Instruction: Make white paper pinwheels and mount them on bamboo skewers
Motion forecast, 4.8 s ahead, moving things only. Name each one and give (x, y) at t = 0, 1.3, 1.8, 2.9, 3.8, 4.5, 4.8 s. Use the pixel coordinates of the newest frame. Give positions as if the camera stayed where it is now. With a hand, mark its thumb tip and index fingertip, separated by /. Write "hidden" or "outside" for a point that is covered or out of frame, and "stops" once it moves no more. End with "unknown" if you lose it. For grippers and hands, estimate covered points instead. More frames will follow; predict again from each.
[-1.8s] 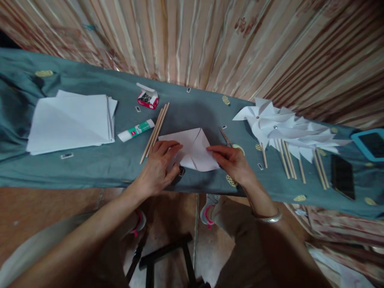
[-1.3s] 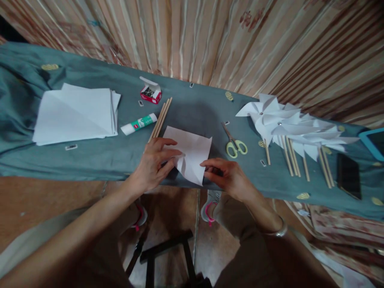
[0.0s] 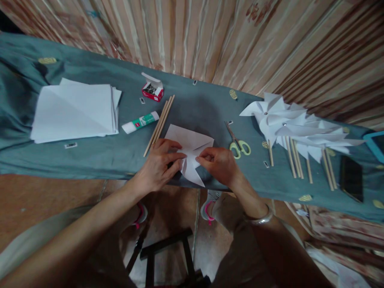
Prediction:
white paper pinwheel: (190, 154) (190, 153) (189, 153) (184, 157) (199, 161) (186, 156) (184, 156)
left hand: (182, 160)/(188, 158) (188, 160)/(191, 160) (185, 148)/(190, 153) (168, 174)/(175, 170) (178, 159)/(176, 144) (175, 161)/(182, 153) (177, 172)/(187, 164)
right hand: (197, 158)/(199, 163) (195, 161)/(191, 159) (195, 162)/(191, 160) (196, 138)/(195, 131) (226, 159)/(223, 150) (205, 172)/(197, 167) (205, 172)/(198, 163)

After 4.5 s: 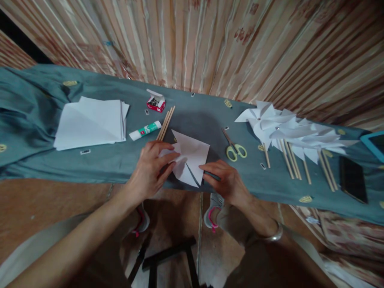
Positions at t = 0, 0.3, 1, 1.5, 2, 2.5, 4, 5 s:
white paper pinwheel: (186, 158) (184, 159) (181, 154) (180, 153) (178, 152) (178, 152) (179, 150) (178, 148)
left hand: (175, 163)/(182, 156) (178, 174)/(186, 166) (178, 179)/(186, 172) (179, 179)/(185, 173) (179, 182)/(185, 173) (179, 182)/(184, 175) (179, 177)/(184, 159) (183, 171)/(184, 154)
right hand: (203, 173)/(197, 169) (204, 174)/(197, 165) (197, 177)/(190, 161) (191, 165)/(184, 165) (188, 159)/(188, 155) (185, 155)/(183, 151) (186, 153)/(183, 150) (185, 154)/(182, 155)

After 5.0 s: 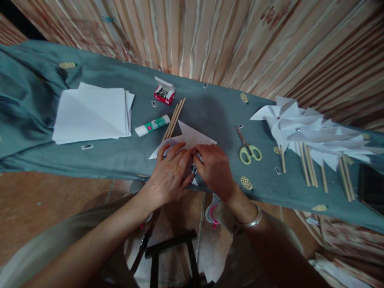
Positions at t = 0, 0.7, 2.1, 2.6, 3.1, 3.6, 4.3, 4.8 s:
white paper pinwheel: (188, 147) (188, 150) (195, 152) (207, 147) (202, 155) stops
left hand: (192, 172)/(195, 154) (181, 168)/(184, 159) (181, 168)/(184, 149) (189, 153)/(201, 134) (188, 160)/(199, 150) (193, 168)/(199, 167) (196, 173)/(198, 171) (196, 175)/(200, 172)
right hand: (195, 154)/(191, 154) (193, 159)/(187, 156) (219, 153)/(214, 149) (230, 141)/(224, 126) (231, 159)/(226, 152) (200, 185)/(197, 178) (206, 171)/(201, 173) (205, 164)/(205, 160)

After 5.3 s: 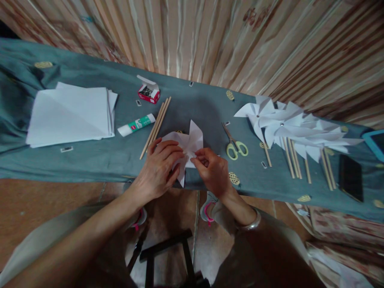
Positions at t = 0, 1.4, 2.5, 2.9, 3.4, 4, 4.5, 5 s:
left hand: (180, 165)/(186, 157) (188, 161)/(190, 156) (173, 152)/(178, 139) (170, 150)/(175, 137) (168, 153)/(171, 150) (159, 144)/(164, 137) (135, 135)/(135, 115) (132, 137)/(130, 115)
right hand: (192, 158)/(194, 156) (191, 160)/(195, 159) (186, 161)/(185, 151) (187, 158)/(185, 151) (204, 135)/(202, 133) (154, 105)/(149, 103) (144, 92)/(148, 94) (147, 91)/(147, 95)

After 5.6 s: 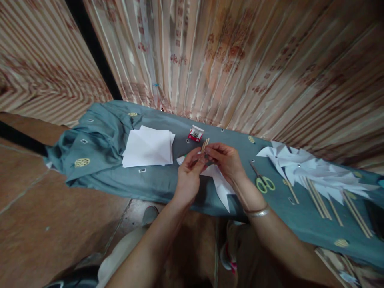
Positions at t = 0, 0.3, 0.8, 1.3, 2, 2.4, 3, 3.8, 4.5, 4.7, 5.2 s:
white paper pinwheel: (217, 178) (217, 178) (217, 178) (217, 178) (222, 173) (219, 174) (211, 170) stops
small metal thumbtack: (205, 153) (222, 177) (237, 183) (245, 175) (246, 172) (254, 173) (236, 185) (229, 179) (227, 178) stops
left hand: (206, 158)/(202, 150) (226, 178)/(222, 175) (241, 183)/(237, 181) (227, 186)/(222, 184) (231, 177)/(231, 175) (235, 178)/(234, 170) (235, 176)/(228, 173) (234, 177)/(230, 180) (233, 178)/(230, 178) (233, 178)/(229, 178) (230, 179)/(230, 177)
right hand: (206, 148)/(205, 148) (221, 175)/(221, 174) (237, 185)/(236, 184) (246, 176)/(245, 175) (247, 174)/(246, 171) (257, 176)/(255, 172) (240, 187)/(235, 188) (233, 181)/(230, 182) (230, 181)/(227, 181) stops

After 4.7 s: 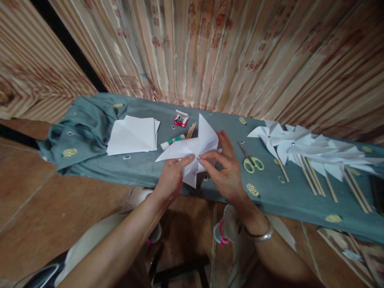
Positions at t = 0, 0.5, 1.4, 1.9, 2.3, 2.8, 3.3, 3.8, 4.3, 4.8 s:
left hand: (200, 156)/(200, 157) (199, 158)/(201, 157) (206, 161)/(203, 159) (204, 160)/(202, 159) (201, 157)/(201, 158) (201, 157)/(200, 156) (202, 158)/(201, 157) (201, 158)/(196, 165) (200, 159)/(195, 165) (198, 161)/(196, 162)
right hand: (202, 160)/(198, 161) (202, 160)/(199, 160) (202, 160)/(200, 162) (201, 160)/(199, 162) (200, 159)/(201, 160) (199, 158)/(215, 134) (199, 160)/(210, 139) (199, 161)/(203, 147) (199, 161)/(201, 152) (198, 163)/(198, 156)

